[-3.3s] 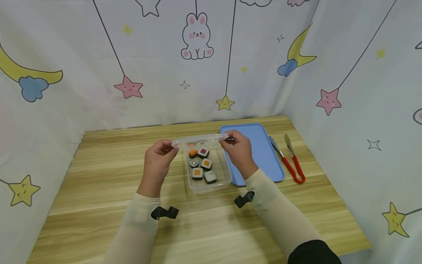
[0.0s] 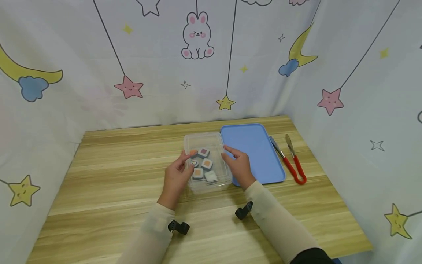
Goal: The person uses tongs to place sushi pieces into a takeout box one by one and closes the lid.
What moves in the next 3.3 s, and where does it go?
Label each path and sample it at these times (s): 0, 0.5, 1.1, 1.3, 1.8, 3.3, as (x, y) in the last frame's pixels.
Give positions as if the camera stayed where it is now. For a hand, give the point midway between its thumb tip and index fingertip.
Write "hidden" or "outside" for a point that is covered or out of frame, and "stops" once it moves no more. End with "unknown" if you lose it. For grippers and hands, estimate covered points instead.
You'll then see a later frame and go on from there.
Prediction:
left hand: (190, 160) (192, 162) (192, 164) (192, 164) (192, 164) (195, 152)
right hand: (219, 149) (219, 150) (220, 151) (221, 152) (221, 151) (204, 148)

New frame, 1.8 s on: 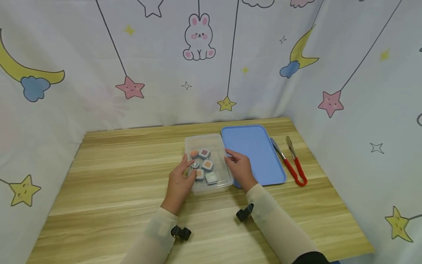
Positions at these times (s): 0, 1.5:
left hand: (192, 165) (196, 153)
right hand: (221, 152) (205, 149)

